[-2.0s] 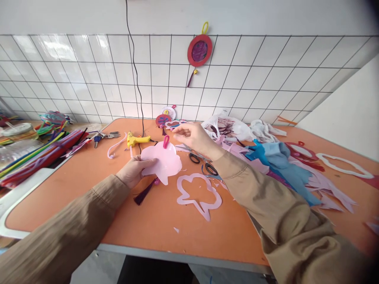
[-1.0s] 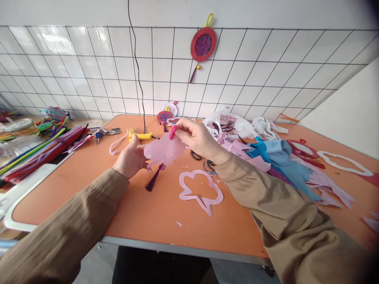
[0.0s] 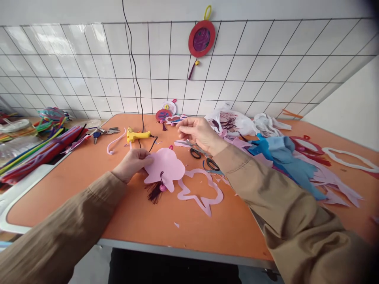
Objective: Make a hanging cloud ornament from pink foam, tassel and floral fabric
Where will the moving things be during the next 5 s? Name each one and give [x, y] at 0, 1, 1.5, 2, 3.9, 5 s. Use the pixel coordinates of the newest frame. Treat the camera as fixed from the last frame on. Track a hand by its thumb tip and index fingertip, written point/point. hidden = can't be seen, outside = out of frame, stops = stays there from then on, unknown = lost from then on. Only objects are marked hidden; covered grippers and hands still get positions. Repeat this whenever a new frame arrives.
pink foam cloud with tassel: [164, 167] [158, 185] stops
small blue floral fabric piece: hidden hidden hidden hidden [282, 142] [186, 154]
large blue floral fabric piece: [282, 159] [282, 159] [282, 159] [289, 165] [268, 155] [273, 146]
left hand: [161, 161]/[152, 162] [178, 125]/[179, 120] [212, 157]/[198, 171] [208, 195]/[215, 173] [198, 139]/[195, 134] [176, 154]/[168, 163]
right hand: [175, 130]/[178, 128] [211, 106]/[209, 104] [221, 115]/[212, 113] [275, 154]/[280, 156] [278, 128]/[279, 130] [186, 120]/[185, 123]

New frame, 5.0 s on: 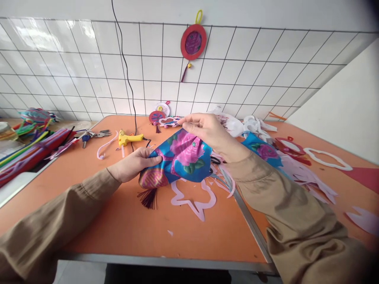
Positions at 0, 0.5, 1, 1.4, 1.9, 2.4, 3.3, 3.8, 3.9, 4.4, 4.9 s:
small blue floral fabric piece: [179, 159] [162, 163] [163, 165] [167, 150] [168, 156] [159, 154] [162, 152] [159, 157] [163, 154] [161, 154] [162, 150]
left hand: [168, 159]/[161, 168] [156, 151]/[157, 153] [156, 163]/[155, 153] [156, 158]/[158, 147] [159, 153]/[158, 151] [138, 153]/[139, 147] [149, 143]/[147, 143] [143, 139]/[140, 142] [143, 139]/[141, 142] [138, 134]/[142, 141] [149, 146]/[146, 133]
right hand: [179, 124]/[177, 127] [180, 137]/[180, 136] [169, 152]/[162, 144] [183, 147]/[162, 131] [188, 147]/[159, 138] [174, 147]/[164, 132] [176, 134]/[175, 120] [169, 151]/[164, 130] [172, 145]/[167, 129] [175, 141]/[169, 136] [177, 137]/[168, 137]

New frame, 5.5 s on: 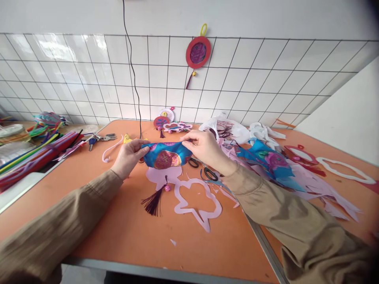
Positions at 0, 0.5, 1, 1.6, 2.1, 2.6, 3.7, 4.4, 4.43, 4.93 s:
pink foam cloud with tassel: [163, 174] [163, 174] [163, 174] [163, 174] [164, 173] [172, 167] [170, 174] [162, 172] stops
small blue floral fabric piece: [166, 155] [162, 144] [144, 124] [159, 132] [111, 145] [139, 207] [139, 207] [170, 168] [169, 167] [184, 153]
left hand: [153, 148]/[151, 146] [146, 127]/[140, 138] [149, 97]/[146, 105] [152, 105]/[155, 108] [130, 98]/[136, 90] [182, 184]/[176, 181] [165, 163]/[164, 162] [172, 124]/[175, 128] [170, 123]/[173, 126] [168, 119]/[170, 119]
right hand: [183, 141]/[179, 144] [190, 127]/[195, 143] [222, 133]/[218, 129] [200, 142]/[190, 142] [182, 178]/[184, 183] [186, 184]/[187, 187] [211, 158]/[214, 158] [166, 166]/[162, 137] [164, 169]/[160, 141] [182, 141]/[179, 139]

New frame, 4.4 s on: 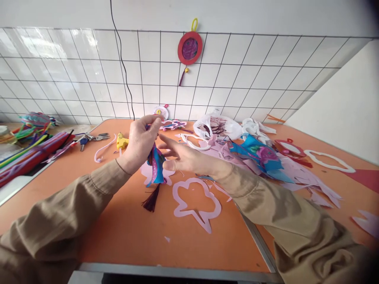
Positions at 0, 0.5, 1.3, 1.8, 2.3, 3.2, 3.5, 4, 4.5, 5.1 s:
small blue floral fabric piece: [156, 163] [170, 149] [187, 149] [191, 147] [186, 135] [160, 92] [166, 95] [157, 102] [152, 99] [148, 106]
left hand: [161, 120]/[165, 123] [159, 116]/[162, 116] [174, 140]/[172, 141] [172, 146]/[165, 150] [166, 146]/[160, 149] [157, 125]/[153, 133] [166, 132]/[162, 141] [165, 133]/[162, 135] [153, 124]/[153, 123] [150, 120]/[151, 119]
right hand: [156, 167]/[153, 139] [174, 138]/[171, 136] [183, 119]/[203, 129] [187, 121]/[192, 124] [190, 120]/[195, 123] [186, 108]/[191, 113] [189, 106]/[191, 108] [193, 102]/[186, 111] [178, 118]/[179, 113] [176, 124]/[176, 117]

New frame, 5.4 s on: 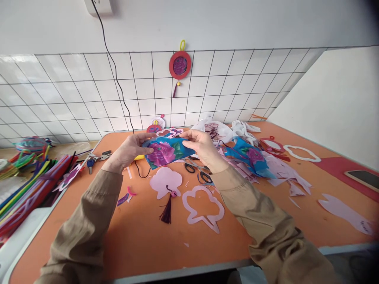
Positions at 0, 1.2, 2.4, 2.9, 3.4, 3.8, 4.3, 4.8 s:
small blue floral fabric piece: [167, 151] [158, 153] [188, 138] [226, 117] [173, 181] [202, 144] [180, 146] [173, 151]
left hand: [156, 151]/[157, 136] [154, 141]/[156, 135] [171, 176]/[175, 171] [171, 193]/[166, 198] [162, 168]/[159, 171] [164, 163]/[156, 171] [167, 144]/[175, 147] [165, 146]/[163, 147]
right hand: [182, 143]/[180, 138] [176, 148]/[174, 150] [192, 129]/[196, 133] [233, 107]/[234, 110] [168, 173]/[169, 174] [198, 131]/[198, 132] [182, 137]/[186, 141] [180, 139]/[183, 142]

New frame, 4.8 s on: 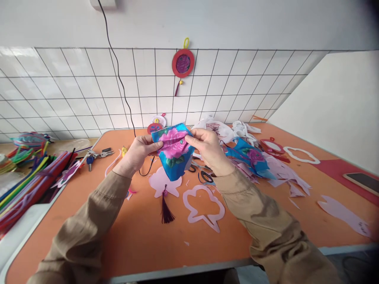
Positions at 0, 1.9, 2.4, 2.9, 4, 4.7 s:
small blue floral fabric piece: [175, 149] [169, 170] [177, 159] [176, 165] [169, 160] [163, 157]
left hand: [167, 143]/[165, 145] [174, 163]/[167, 164] unknown
right hand: [183, 138]/[185, 141] [169, 153]/[172, 157] [181, 141]/[184, 146] [177, 146]/[180, 151] [178, 150]/[180, 150] [177, 147]/[175, 148]

